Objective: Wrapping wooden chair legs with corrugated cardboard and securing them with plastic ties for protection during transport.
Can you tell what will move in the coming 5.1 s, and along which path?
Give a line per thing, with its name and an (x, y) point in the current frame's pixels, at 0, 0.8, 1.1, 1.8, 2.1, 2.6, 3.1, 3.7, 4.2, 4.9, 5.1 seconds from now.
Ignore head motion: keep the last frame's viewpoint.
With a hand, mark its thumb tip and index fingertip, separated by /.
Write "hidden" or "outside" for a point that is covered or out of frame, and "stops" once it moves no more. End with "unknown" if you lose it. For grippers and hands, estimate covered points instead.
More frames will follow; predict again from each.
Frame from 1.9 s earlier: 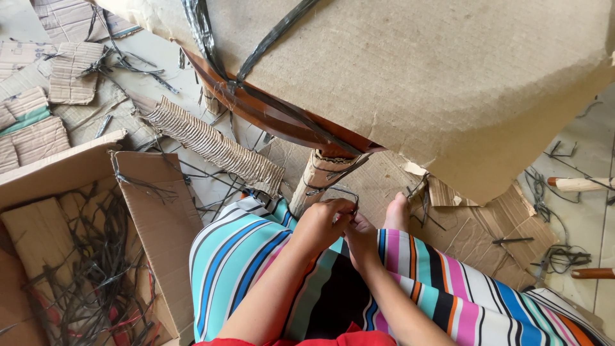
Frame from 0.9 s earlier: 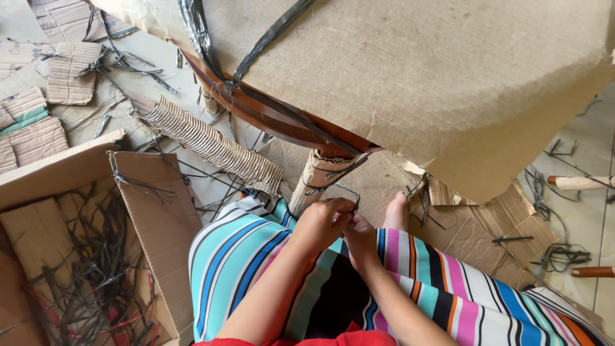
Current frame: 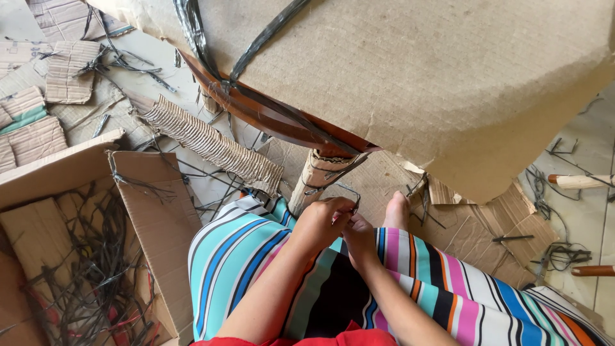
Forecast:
black plastic tie strip: (357, 204) (359, 203) (360, 203) (361, 203) (361, 203) (357, 201) (342, 208) (332, 190) (310, 194) (316, 210) (312, 206)
left hand: (347, 215)/(353, 207) (347, 215)/(354, 207) (349, 215)/(355, 207) (349, 215)/(355, 208) (350, 215)/(355, 208) (349, 208)/(353, 205) (334, 206)/(336, 203) (294, 188)/(307, 161) (286, 198)/(287, 198) (308, 214)/(321, 215) (312, 218)/(316, 220)
right hand: (338, 216)/(337, 215) (334, 217)/(335, 213) (334, 218)/(335, 216) (335, 220)/(336, 216) (336, 219)/(336, 215) (336, 214)/(335, 223) (337, 218)/(337, 219) (335, 180)/(331, 178) (328, 190)/(331, 197) (307, 225)/(308, 224) (311, 212)/(314, 205)

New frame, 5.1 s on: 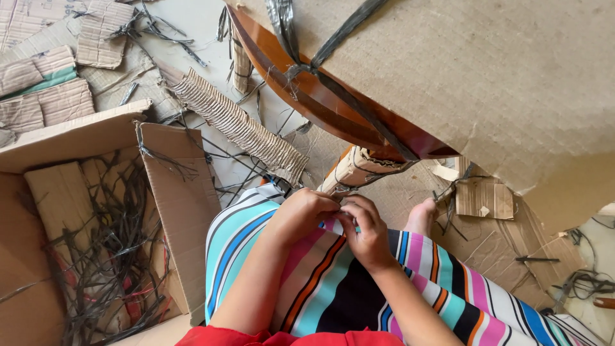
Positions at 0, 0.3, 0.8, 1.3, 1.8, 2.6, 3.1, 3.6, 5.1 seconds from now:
left hand: (336, 216)/(341, 219) (329, 210)/(337, 212) (325, 197)/(327, 196) (319, 215)/(329, 198) (324, 218)/(332, 216) (342, 210)/(355, 208) (345, 214)/(350, 212) (344, 208)/(341, 211) (339, 203)/(341, 203)
right hand: (339, 211)/(343, 205) (337, 211)/(336, 208) (332, 210)/(325, 207) (332, 215)/(329, 212) (333, 215)/(334, 213) (353, 221)/(338, 221) (347, 216)/(338, 209) (347, 212)/(351, 202) (339, 214)/(342, 208)

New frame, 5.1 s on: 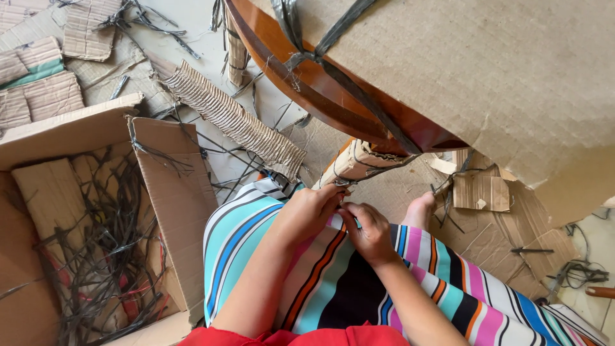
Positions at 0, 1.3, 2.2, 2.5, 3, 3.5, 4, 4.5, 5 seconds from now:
black plastic tie strip: (342, 192) (345, 202) (348, 195) (346, 186) (342, 200) (373, 205) (355, 205) (352, 207) (357, 205)
cardboard-wrapped wooden chair: (423, 80) (423, 80) (423, 80) (423, 80) (427, 78) (489, 80) (474, 80) stops
left hand: (339, 198)/(340, 198) (341, 213)/(348, 191) (345, 213)/(355, 188) (340, 214)/(355, 189) (348, 197)/(328, 178) (373, 198)/(352, 169) (367, 216)/(364, 210) (341, 216)/(351, 209) (348, 193)/(352, 202)
right hand: (338, 209)/(341, 203) (350, 213)/(346, 213) (350, 199)/(355, 201) (335, 208)/(335, 207) (351, 203)/(346, 206) (379, 201)/(372, 205) (362, 208)/(359, 209) (369, 208)/(368, 204) (368, 212)/(365, 212)

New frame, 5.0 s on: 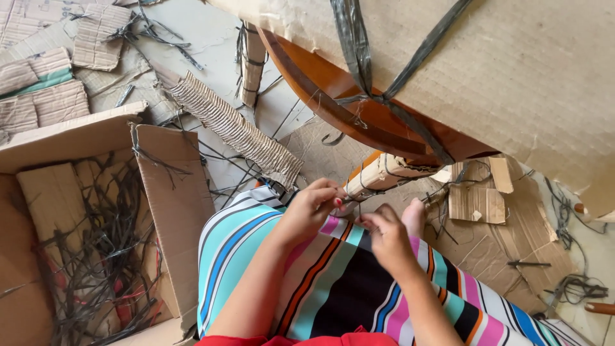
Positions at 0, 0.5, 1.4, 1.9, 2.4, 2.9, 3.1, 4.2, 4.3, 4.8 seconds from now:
black plastic tie strip: (352, 211) (352, 206) (353, 194) (349, 198) (349, 196) (349, 197) (349, 199) (349, 197) (348, 197) (353, 197)
left hand: (343, 199)/(346, 208) (348, 188)/(347, 201) (349, 204)/(350, 205) (347, 197)/(347, 192) (347, 213)/(351, 183) (346, 212)/(351, 186) (345, 207)/(348, 182) (344, 205)/(341, 177) (344, 206)/(340, 179) (337, 201)/(331, 180)
right hand: (362, 220)/(359, 220) (365, 220)/(358, 224) (353, 204)/(347, 204) (356, 203)/(348, 204) (356, 201)/(353, 202) (353, 199)/(352, 199) (353, 202)/(354, 202) (351, 204)/(352, 203) (351, 204)/(351, 204) (385, 204)/(384, 212)

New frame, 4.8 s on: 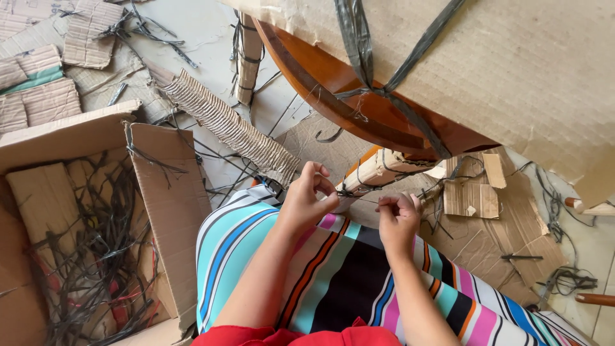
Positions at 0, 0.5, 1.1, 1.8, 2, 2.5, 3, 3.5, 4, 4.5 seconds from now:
left hand: (334, 198)/(327, 177) (335, 202)/(336, 187) (337, 203)/(338, 188) (337, 204)/(340, 190) (337, 205)/(339, 191) (337, 204)/(339, 192) (337, 204)/(340, 196) (340, 203)/(341, 197) (342, 205)/(340, 194) (336, 207)/(331, 195)
right hand: (381, 200)/(380, 209) (360, 202)/(369, 196) (355, 202)/(358, 200) (356, 203)/(362, 201) (355, 204)/(360, 202) (353, 204)/(354, 201) (354, 205)/(352, 201) (349, 201)/(356, 198) (352, 196)/(353, 197) (363, 191)/(363, 192)

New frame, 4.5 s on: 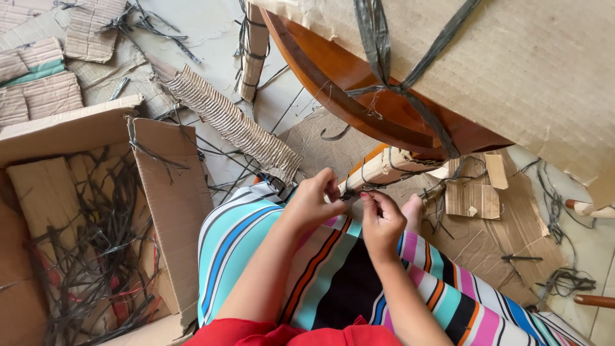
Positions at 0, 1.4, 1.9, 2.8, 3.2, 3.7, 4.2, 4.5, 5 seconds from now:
right hand: (367, 189)/(367, 191) (361, 193)/(351, 189) (360, 199)/(362, 193) (359, 200)/(360, 198) (356, 196)/(355, 195) (356, 200)/(357, 197) (352, 202)/(356, 194) (353, 199)/(354, 194) (362, 199)/(361, 199)

